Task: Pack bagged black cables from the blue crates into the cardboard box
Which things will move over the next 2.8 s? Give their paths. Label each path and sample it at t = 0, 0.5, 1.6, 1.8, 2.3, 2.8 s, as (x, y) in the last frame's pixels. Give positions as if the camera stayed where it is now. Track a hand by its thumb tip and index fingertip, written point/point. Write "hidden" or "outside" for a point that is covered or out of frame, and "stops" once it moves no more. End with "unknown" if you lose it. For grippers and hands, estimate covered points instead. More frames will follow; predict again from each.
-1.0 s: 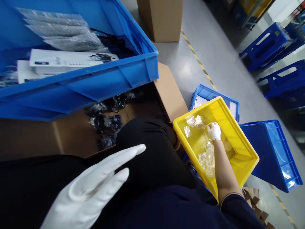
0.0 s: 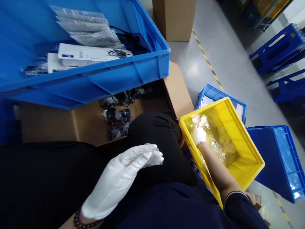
bunch of small clear plastic bags: (152, 158) (160, 136) (164, 143) (163, 147) (158, 147) (151, 146)
left hand: (152, 153)/(155, 148) (159, 144)/(166, 137) (154, 141)/(165, 132) (162, 145)/(166, 139) unknown
right hand: (190, 132)/(193, 129) (202, 127)/(202, 130) (176, 143)/(178, 144) (168, 147)/(169, 146) (194, 122)/(196, 118) (208, 122)/(204, 124)

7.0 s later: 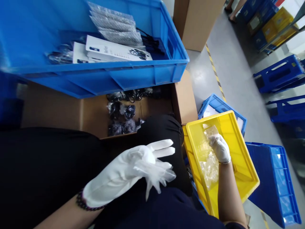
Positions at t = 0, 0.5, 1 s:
bunch of small clear plastic bags: hidden (162, 170) (153, 179)
right hand: (217, 138)/(213, 140) (204, 134)/(203, 135) (211, 133)/(212, 135)

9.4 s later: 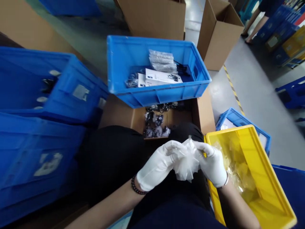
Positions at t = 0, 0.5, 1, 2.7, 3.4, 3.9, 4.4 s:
bunch of small clear plastic bags: (187, 160) (162, 142) (136, 156) (155, 180) (156, 179) (159, 170) (159, 170)
right hand: (194, 150)/(191, 147) (155, 151)/(160, 132) (154, 150)/(158, 149) (169, 171)/(180, 170) (162, 174)/(165, 171) (164, 176)/(180, 172) (188, 147)/(193, 138)

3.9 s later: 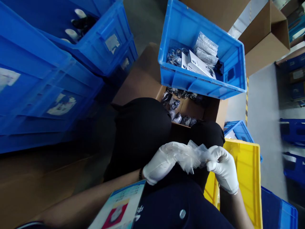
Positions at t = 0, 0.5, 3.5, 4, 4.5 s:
bunch of small clear plastic bags: (192, 157) (193, 157) (185, 95) (186, 98) (186, 89)
left hand: (185, 152)/(186, 151) (189, 153)/(189, 151) (185, 86)/(185, 85) (186, 90)/(186, 86) (178, 85)/(183, 81)
right hand: (206, 166)/(213, 166) (222, 146)/(228, 140) (195, 79)/(191, 86) (197, 82)/(197, 89) (208, 70)/(204, 80)

